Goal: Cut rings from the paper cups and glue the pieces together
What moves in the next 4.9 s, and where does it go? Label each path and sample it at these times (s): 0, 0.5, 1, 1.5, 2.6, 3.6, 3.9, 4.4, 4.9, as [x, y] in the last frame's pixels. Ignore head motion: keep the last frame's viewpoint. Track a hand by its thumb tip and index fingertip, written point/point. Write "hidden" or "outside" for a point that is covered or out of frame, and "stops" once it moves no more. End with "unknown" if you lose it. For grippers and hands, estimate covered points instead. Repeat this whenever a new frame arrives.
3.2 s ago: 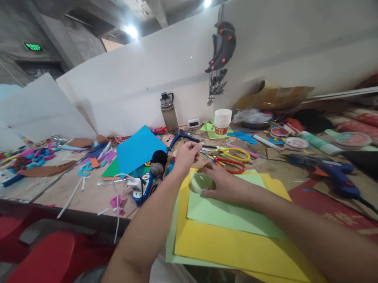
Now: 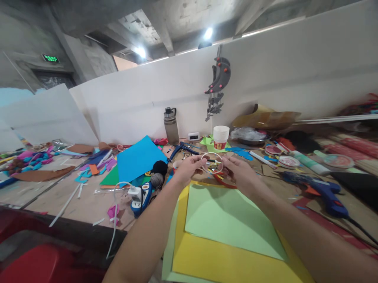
white paper cup ring: [212, 164] [211, 162] [211, 164] [214, 164] [213, 159] [211, 167] [203, 191] [202, 196] [202, 197]
left hand: [209, 159]/[208, 163] [207, 157]/[206, 159] [205, 155]/[206, 163] [209, 160]/[210, 160] [204, 156]/[205, 159] [203, 154]/[200, 164] [197, 151]/[197, 160] [204, 157]/[203, 167] [207, 160]/[205, 169]
right hand: [219, 157]/[220, 165] [219, 158]/[219, 164] [207, 174]/[210, 151] [206, 173]/[213, 156] [222, 156]/[219, 151] [207, 176]/[208, 159] [206, 203]/[200, 182] [207, 208]/[202, 188] [207, 207]/[202, 189]

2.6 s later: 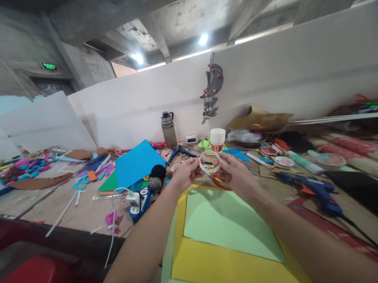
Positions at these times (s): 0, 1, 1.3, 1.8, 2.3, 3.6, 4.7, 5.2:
white paper cup ring: [210, 162] [209, 170] [201, 194] [200, 200] stops
left hand: [201, 159]/[202, 162] [200, 158]/[198, 167] [194, 154]/[195, 164] [202, 161]/[200, 170] [204, 163]/[203, 172] [206, 167]/[205, 176] [189, 177]/[184, 161] [198, 170]/[195, 156]
right hand: [218, 159]/[216, 154] [205, 179]/[206, 162] [205, 207]/[198, 185] [206, 212]/[201, 191] [206, 211]/[201, 192] [206, 212]/[200, 188] [207, 212]/[201, 193] [206, 213]/[201, 190]

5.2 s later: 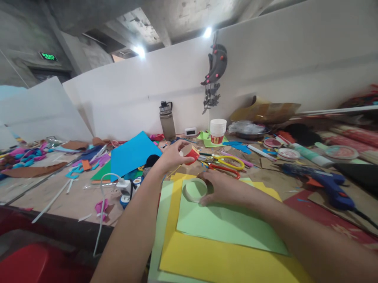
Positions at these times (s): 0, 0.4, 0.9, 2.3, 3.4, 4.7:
red cut paper cup: [190, 154] [194, 149] [210, 154] [215, 158] [220, 189] [220, 191]
left hand: [194, 159]/[191, 145] [199, 148]/[195, 140] [208, 152]/[209, 147] [201, 165]/[200, 162] [195, 199]/[201, 180] [197, 200]/[201, 181]
right hand: [201, 204]/[196, 181] [205, 158]/[205, 154] [203, 160]/[206, 147] [214, 165]/[211, 150] [221, 200]/[206, 180] [226, 199]/[206, 183]

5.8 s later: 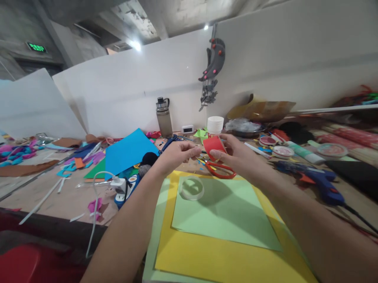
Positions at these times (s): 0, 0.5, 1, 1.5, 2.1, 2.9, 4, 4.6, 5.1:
red cut paper cup: [214, 146] [199, 143] [188, 144] [182, 141] [175, 135] stops
scissors with red and yellow handles: [216, 167] [216, 167] [216, 167] [217, 164] [219, 158] [214, 166] [216, 166] [215, 167] [221, 156]
left hand: [203, 148]/[200, 156] [199, 142]/[195, 144] [186, 142]/[184, 145] [180, 139]/[177, 142] [174, 135]/[170, 138] [174, 134]/[173, 136] [180, 136]/[178, 136] [180, 136]/[177, 136] [179, 136]/[173, 138]
right hand: [209, 150]/[211, 138] [212, 146]/[213, 139] [217, 167]/[215, 156] unknown

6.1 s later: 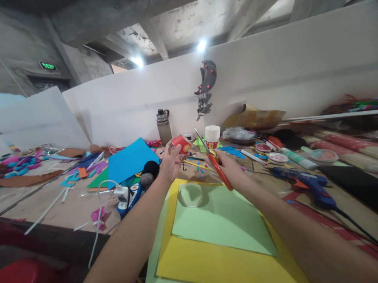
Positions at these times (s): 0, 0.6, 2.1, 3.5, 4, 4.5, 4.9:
scissors with red and yellow handles: [213, 160] [213, 156] [207, 166] [206, 173] stops
left hand: [181, 145]/[177, 139] [180, 144]/[179, 140] [181, 146]/[177, 147] [183, 149]/[181, 148] [181, 146]/[178, 147] stops
right hand: [205, 160]/[206, 158] [203, 160]/[205, 148] [198, 167]/[199, 166] [205, 172]/[198, 167] [205, 172]/[198, 171] [197, 173]/[201, 172] [198, 171]/[200, 173]

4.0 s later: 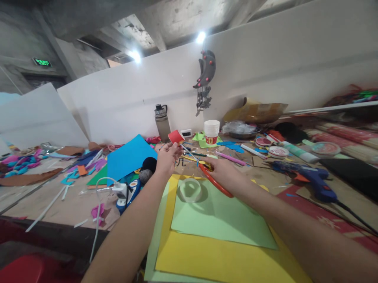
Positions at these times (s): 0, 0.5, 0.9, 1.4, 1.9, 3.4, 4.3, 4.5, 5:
right hand: [203, 168]/[197, 166] [195, 168]/[199, 168] [197, 167]/[199, 169] [200, 167]/[198, 169] [196, 167]/[199, 171] stops

